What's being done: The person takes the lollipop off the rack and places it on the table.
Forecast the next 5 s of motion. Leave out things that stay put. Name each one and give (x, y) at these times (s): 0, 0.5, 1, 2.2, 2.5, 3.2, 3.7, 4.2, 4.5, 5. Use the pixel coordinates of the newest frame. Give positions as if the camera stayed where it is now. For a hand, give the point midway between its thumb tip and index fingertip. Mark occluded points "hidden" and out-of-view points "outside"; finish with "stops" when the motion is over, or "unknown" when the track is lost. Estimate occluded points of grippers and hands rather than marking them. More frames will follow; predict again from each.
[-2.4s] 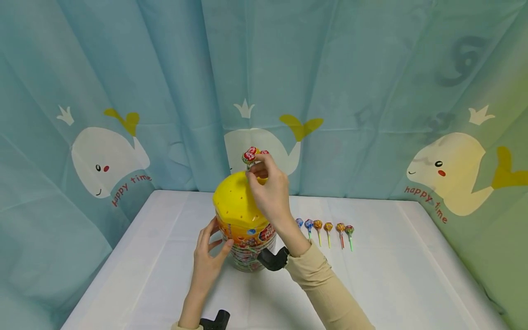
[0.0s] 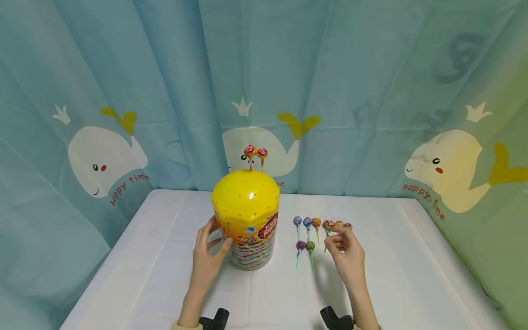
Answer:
green-wrapped lollipop with green stick: (328, 228) (325, 239) (323, 246) (321, 250) stops
right hand: (329, 236) (327, 248) (327, 254) (327, 259) (327, 253) (315, 224) (303, 199) (289, 177) (279, 170) (268, 162)

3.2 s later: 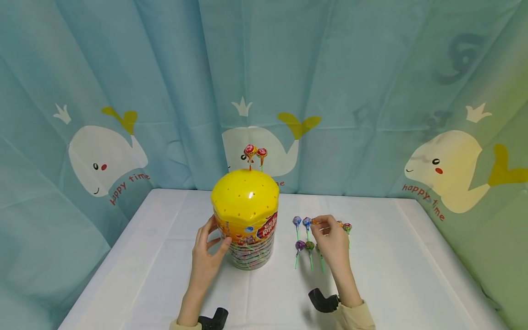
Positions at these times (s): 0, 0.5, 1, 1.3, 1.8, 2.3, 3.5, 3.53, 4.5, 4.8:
orange-wrapped lollipop with green stick: (262, 156) (262, 156) (262, 156) (262, 156) (262, 156) (262, 156) (272, 149) (273, 149) (310, 182) (318, 195)
right hand: (314, 224) (302, 199) (288, 176) (278, 170) (267, 162) (263, 162) (272, 154) (273, 154) (307, 188) (316, 201)

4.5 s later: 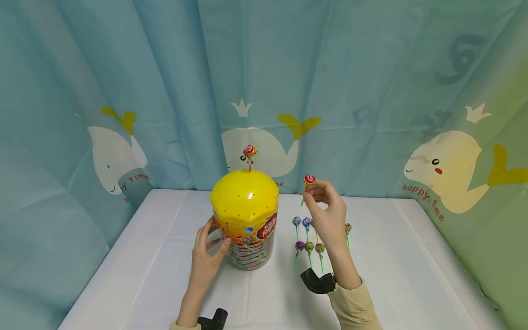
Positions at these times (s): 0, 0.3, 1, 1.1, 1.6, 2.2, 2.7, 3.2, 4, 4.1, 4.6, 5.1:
orange-wrapped lollipop with green stick: (309, 183) (317, 196) (334, 221) (335, 223) (333, 239) (331, 249) stops
right hand: (306, 189) (315, 202) (333, 227) (333, 230) (333, 246) (333, 256) (333, 260) (333, 250) (309, 199) (305, 193) (279, 169) (259, 157)

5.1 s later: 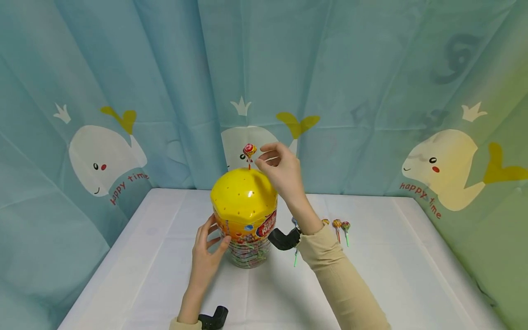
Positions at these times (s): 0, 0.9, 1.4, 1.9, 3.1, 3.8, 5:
yellow-wrapped lollipop with red stick: (249, 151) (248, 152) (248, 152) (255, 145) (300, 184) (322, 216) (340, 245)
right hand: (259, 155) (250, 157) (248, 159) (253, 152) (298, 190) (322, 223) (342, 253)

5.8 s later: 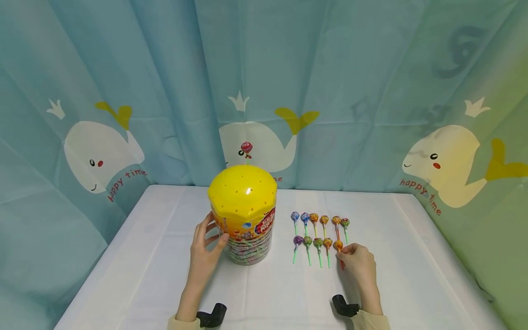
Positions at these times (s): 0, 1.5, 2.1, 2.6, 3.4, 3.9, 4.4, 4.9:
dark red lollipop with green stick: (246, 149) (246, 149) (246, 149) (246, 149) (247, 150) (247, 147) (255, 139) (275, 147)
right hand: (342, 256) (316, 204) (279, 170) (257, 153) (247, 151) (247, 148) (254, 141) (275, 150)

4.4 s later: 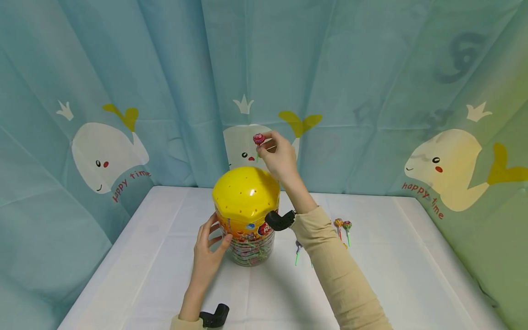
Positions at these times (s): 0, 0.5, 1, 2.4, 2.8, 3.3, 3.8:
dark red lollipop with green stick: (259, 141) (279, 149) (301, 170) (348, 229) (356, 240) (353, 248) (352, 250)
right hand: (258, 143) (278, 152) (301, 172) (348, 233) (357, 246) (356, 254) (356, 255)

